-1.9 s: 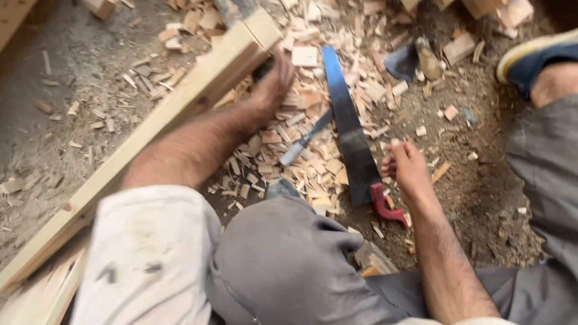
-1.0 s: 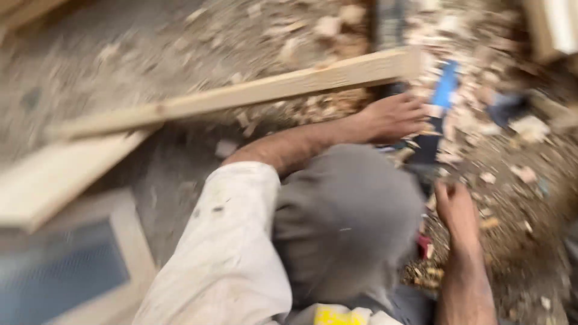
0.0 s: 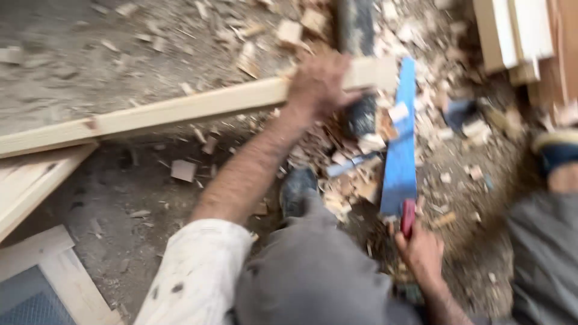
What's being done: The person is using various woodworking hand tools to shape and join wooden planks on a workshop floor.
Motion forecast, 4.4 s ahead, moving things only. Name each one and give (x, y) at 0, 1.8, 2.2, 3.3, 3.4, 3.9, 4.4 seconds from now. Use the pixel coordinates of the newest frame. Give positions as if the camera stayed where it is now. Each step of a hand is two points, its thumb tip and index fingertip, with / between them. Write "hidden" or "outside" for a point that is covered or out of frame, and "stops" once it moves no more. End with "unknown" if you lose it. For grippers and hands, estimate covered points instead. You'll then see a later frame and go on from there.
long grooved wooden plank: (172, 113) (178, 90) (190, 86) (192, 107) (195, 111) (194, 104) (224, 91)
hand saw with red handle: (400, 158) (430, 97) (425, 178) (478, 175) (468, 172) (436, 170) (537, 156)
left hand: (373, 90)/(347, 67) (376, 34)/(354, 18) outside (357, 68)/(357, 27) (357, 69)/(357, 29) (359, 72)/(366, 27) (398, 53)/(376, 5)
right hand: (401, 236)/(415, 231) (403, 119)/(397, 143) (409, 263)/(402, 264) (429, 203)/(418, 220) (426, 205)/(415, 222) (420, 229)/(413, 238) (450, 197)/(465, 201)

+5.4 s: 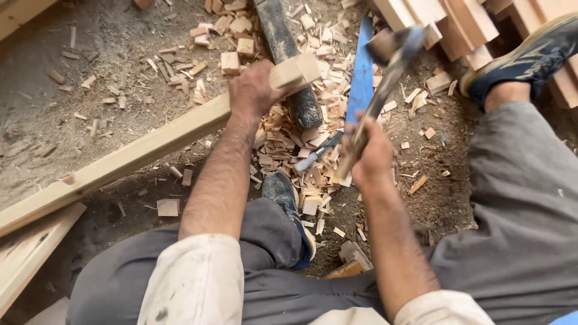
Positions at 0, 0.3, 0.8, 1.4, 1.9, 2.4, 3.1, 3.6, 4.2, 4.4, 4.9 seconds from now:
long grooved wooden plank: (144, 149) (159, 145) (170, 145) (167, 143) (164, 146) (163, 144) (158, 142) (153, 153) (161, 149) stops
adze with wooden handle: (383, 90) (384, 106) (455, 97) (359, 113) (363, 100) (372, 110) (354, 104) (370, 125) (358, 117) (397, 117) (420, 98)
left hand: (301, 83)/(272, 76) (286, 111)/(276, 73) (280, 114)/(276, 73) (277, 111)/(270, 74) (276, 112)/(268, 75) (275, 109)/(270, 74) (272, 110)/(267, 73) (270, 114)/(260, 80) (274, 134)/(267, 94) (280, 137)/(264, 95) (281, 136)/(262, 94)
right hand: (369, 118)/(354, 114) (376, 130)/(361, 139) (443, 122)/(414, 123) (350, 145)/(342, 151) (344, 133)/(333, 141) (353, 140)/(344, 147) (341, 130)/(330, 146) (372, 140)/(356, 150) (350, 146)/(340, 157) (402, 122)/(381, 136) (415, 120)/(391, 131)

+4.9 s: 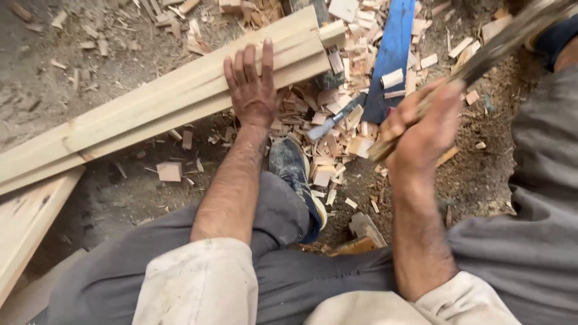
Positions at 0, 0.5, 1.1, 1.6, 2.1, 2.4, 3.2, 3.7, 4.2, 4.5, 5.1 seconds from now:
long grooved wooden plank: (149, 108) (153, 104) (156, 105) (147, 99) (149, 99) (153, 99) (154, 97) (148, 100) (142, 97) (147, 101) (150, 91)
adze with wooden handle: (474, 65) (388, 73) (395, 69) (425, 62) (424, 65) (408, 65) (401, 59) (399, 47) (360, 77) (357, 75) (362, 67)
left hand: (290, 93)/(266, 43) (288, 88)/(267, 41) (284, 81)/(264, 26) (284, 81)/(263, 26) (279, 78)/(260, 23) (275, 72)/(260, 18) (271, 72)/(256, 15) (273, 73)/(258, 16) (277, 79)/(258, 22) (289, 51)/(255, 19) (289, 2)/(269, 32)
right hand: (458, 89)/(422, 100) (373, 104)/(356, 121) (374, 105)/(364, 114) (415, 85)/(391, 98) (412, 87)/(388, 96) (398, 96)/(377, 111) (381, 94)/(362, 102) (364, 96)/(345, 107) (358, 104)/(342, 116) (355, 99)/(339, 111) (360, 99)/(342, 111)

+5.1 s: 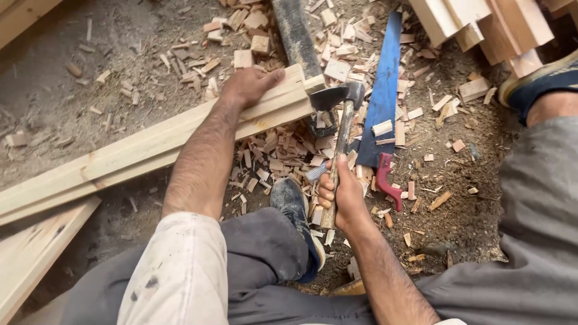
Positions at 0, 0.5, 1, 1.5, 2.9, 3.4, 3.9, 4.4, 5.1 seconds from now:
long grooved wooden plank: (154, 143) (145, 156) (152, 162) (162, 160) (171, 161) (173, 167) (182, 181) (183, 172) (182, 166)
adze with wooden handle: (344, 131) (338, 140) (335, 138) (369, 132) (371, 147) (376, 151) (359, 187) (362, 196) (371, 200)
left hand: (283, 75)/(266, 96) (296, 82)/(263, 77) (297, 103)/(270, 83) (300, 114)/(269, 90) (329, 93)/(325, 80) (330, 86)/(324, 77) (303, 105)/(281, 90) (292, 97)/(288, 109) (285, 88)/(283, 92)
right hand: (343, 158)/(327, 168) (338, 162)/(322, 174) (335, 161)/(321, 172) (351, 169)/(345, 180) (357, 171)/(351, 183) (358, 176)/(351, 186) (359, 187)/(351, 197) (364, 199)/(357, 210) (367, 200)/(356, 204)

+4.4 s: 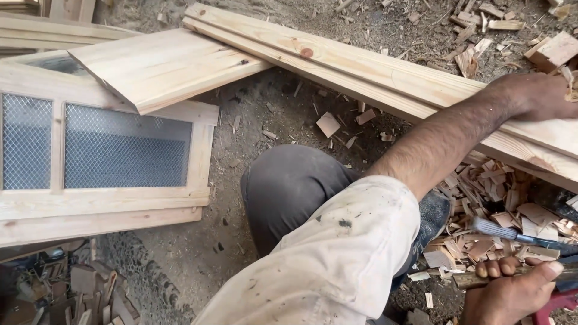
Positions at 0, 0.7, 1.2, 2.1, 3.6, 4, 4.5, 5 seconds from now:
long grooved wooden plank: (379, 79) (389, 74) (418, 59) (415, 79) (423, 74) (442, 48) (450, 27) (453, 38)
adze with wooden handle: (555, 269) (557, 281) outside outside outside outside outside outside
left hand: outside/(548, 116) outside/(576, 96) outside (542, 152)/outside (536, 147)/outside outside outside/(567, 42) (557, 138)/outside
right hand: (557, 274)/(526, 271) (556, 277)/(526, 264) (559, 251)/(530, 246) outside outside outside outside outside

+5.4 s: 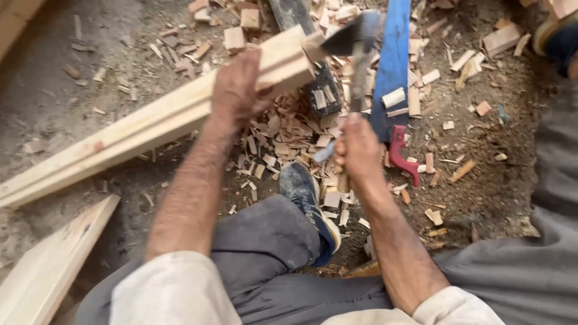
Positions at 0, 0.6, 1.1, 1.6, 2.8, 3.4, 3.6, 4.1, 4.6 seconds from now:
long grooved wooden plank: (158, 117) (158, 123) (152, 120) (155, 125) (148, 120) (145, 119) (143, 119) (136, 124) (156, 124)
adze with wooden handle: (358, 81) (374, 71) (421, 71) (406, 79) (395, 83) (340, 88) (400, 89) (355, 86) (369, 83)
left hand: (270, 93)/(256, 47) (275, 97)/(255, 43) (273, 98)/(254, 46) (274, 97)/(253, 46) (265, 93)/(250, 41) (257, 82)/(248, 62) (256, 86)/(248, 54) (254, 83)/(252, 51) (275, 97)/(253, 47)
right hand: (358, 115)/(346, 130) (362, 111)/(352, 126) (406, 80)/(384, 92) (411, 84)/(382, 100) (383, 108)/(358, 121) (335, 119)/(324, 133) (386, 105)/(361, 116) (345, 116)/(331, 131) (367, 114)/(351, 123)

